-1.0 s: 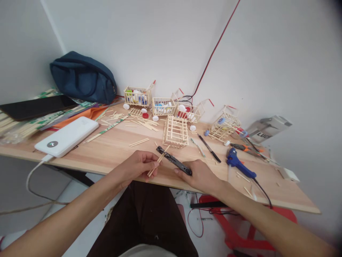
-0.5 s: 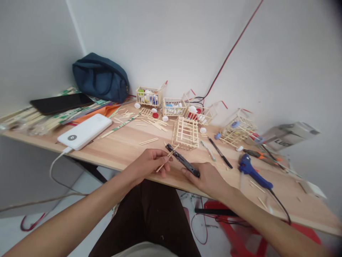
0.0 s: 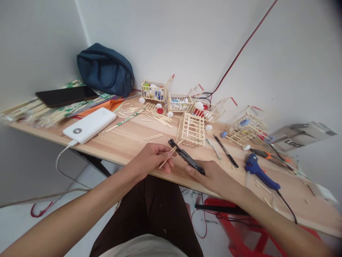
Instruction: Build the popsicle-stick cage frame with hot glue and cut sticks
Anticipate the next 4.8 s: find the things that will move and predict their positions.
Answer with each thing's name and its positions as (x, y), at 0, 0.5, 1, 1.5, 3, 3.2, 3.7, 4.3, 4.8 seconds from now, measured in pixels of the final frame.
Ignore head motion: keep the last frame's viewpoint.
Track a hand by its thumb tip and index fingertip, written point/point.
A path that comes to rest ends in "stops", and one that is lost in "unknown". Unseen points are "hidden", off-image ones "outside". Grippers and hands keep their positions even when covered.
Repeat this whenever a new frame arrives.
black cutting pliers: (185, 156) (190, 157) (192, 160) (200, 160) (192, 162) (192, 162) (192, 161) (189, 159) (187, 159)
left hand: (176, 154)/(175, 159) (179, 156)/(177, 161) (181, 156)/(176, 163) (171, 150)/(171, 155) (181, 156)/(179, 160) (181, 158)/(181, 161) (182, 158)/(184, 163) (181, 157)/(182, 163) (179, 158)/(180, 164)
right hand: (186, 166)/(190, 174) (194, 166)/(195, 174) (196, 166)/(199, 182) (204, 166)/(206, 184) (196, 165)/(198, 184) (197, 166)/(199, 185) (195, 170)/(198, 184) (189, 170)/(195, 179) (185, 170)/(197, 179)

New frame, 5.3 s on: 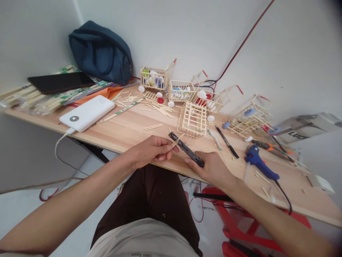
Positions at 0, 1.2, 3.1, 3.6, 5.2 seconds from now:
black cutting pliers: (186, 149) (227, 139) (226, 140) (226, 139) (223, 136)
pair of thin wooden sticks: (173, 146) (154, 126) stops
left hand: (178, 147)/(179, 154) (152, 119)/(155, 120) (165, 195)/(173, 198) (134, 97)/(139, 97) unknown
right hand: (185, 159)/(197, 168) (225, 145)/(212, 154) (226, 143)/(211, 152) (225, 142)/(211, 152) (223, 138)/(207, 149)

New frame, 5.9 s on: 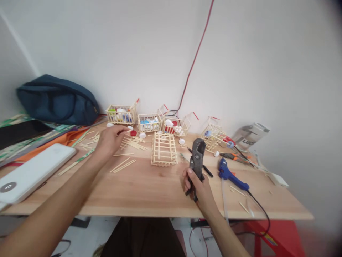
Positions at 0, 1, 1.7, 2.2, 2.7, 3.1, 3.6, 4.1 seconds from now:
black cutting pliers: (197, 163) (171, 121) (137, 108) (135, 113) (138, 112) (141, 111) (137, 116) (132, 117)
small ladder-shaped stick panel: (116, 134) (116, 134) (127, 133) (130, 137) (128, 136) (129, 132) (128, 133) (126, 134)
short wooden stick piece: hidden (132, 123) (100, 99) hidden hidden hidden hidden hidden
left hand: (131, 133)/(133, 132) (134, 125)/(134, 123) (106, 102)/(104, 100) (127, 135)/(129, 129) (125, 130)/(132, 131) (127, 135)/(129, 131) (129, 136)/(128, 134) (128, 139)/(125, 137)
right hand: (188, 169)/(185, 177) (155, 133)/(154, 133) (126, 121)/(133, 124) (127, 124)/(133, 128) (128, 121)/(133, 125) (130, 120)/(135, 124) (134, 128)/(140, 133) (133, 131)/(137, 135)

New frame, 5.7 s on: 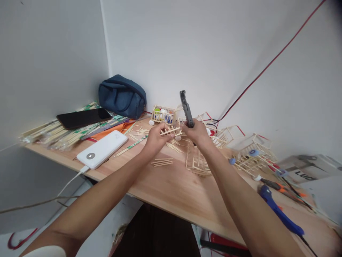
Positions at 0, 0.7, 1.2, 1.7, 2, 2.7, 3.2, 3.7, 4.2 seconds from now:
black cutting pliers: (187, 112) (242, 107) (244, 133) (237, 140) (251, 150) (252, 169) (239, 175) (254, 177) (263, 180)
small ladder-shaped stick panel: (171, 131) (159, 126) stops
short wooden stick piece: hidden hidden hidden (211, 154) (220, 163) (224, 180) (225, 188) (234, 188) hidden
short wooden stick piece: hidden hidden hidden hidden (127, 172) (173, 162) (202, 172) (220, 176) (242, 190)
left hand: (177, 135)/(170, 136) (167, 132)/(162, 128) (159, 127)/(160, 122) (187, 141)/(188, 138) (130, 163)/(137, 164) (174, 166)/(172, 164) (208, 175)/(199, 174) (223, 181)/(216, 179) (241, 190)/(242, 194)
right hand: (183, 125)/(185, 127) (221, 116)/(223, 120) (219, 140)/(222, 140) (215, 149)/(216, 147) (223, 158)/(225, 156) (227, 173)/(224, 169) (228, 183)/(226, 184) (236, 180)/(232, 180) (246, 189)/(246, 193)

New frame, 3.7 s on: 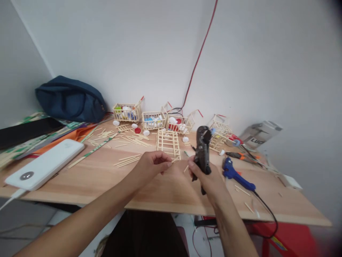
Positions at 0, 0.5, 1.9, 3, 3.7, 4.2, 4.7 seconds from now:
black cutting pliers: (203, 153) (208, 154) (266, 179) hidden (256, 184) stops
short wooden stick piece: (173, 161) (193, 169) (180, 171) (216, 164) (220, 134) (221, 134) hidden
left hand: (175, 165)/(171, 165) (191, 169)/(193, 172) (179, 169)/(175, 166) (206, 163)/(203, 165) (197, 175)/(199, 169) (195, 175)/(198, 168) (193, 174)/(197, 167)
right hand: (188, 161)/(189, 162) (196, 167)/(199, 170) (260, 183)/(271, 190) (226, 161)/(225, 163) (223, 133)/(222, 134) (224, 133)/(226, 134) (223, 133)/(228, 137)

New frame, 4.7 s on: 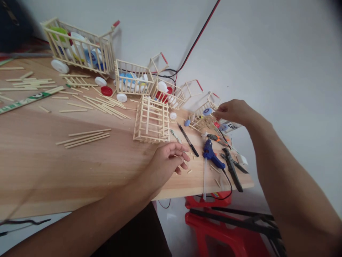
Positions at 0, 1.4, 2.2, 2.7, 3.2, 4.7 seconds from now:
short wooden stick piece: hidden hidden (228, 114) (120, 154) hidden hidden
left hand: (183, 160)/(189, 152) (181, 160)/(188, 151) (188, 161)/(190, 156) (91, 140)/(97, 142) (55, 109)/(63, 113) (145, 158)/(145, 163)
right hand: (215, 115)/(219, 119) (214, 116)/(217, 116) (232, 113)/(231, 118) (130, 158)/(130, 160) (142, 175)/(139, 176) (219, 116)/(218, 118)

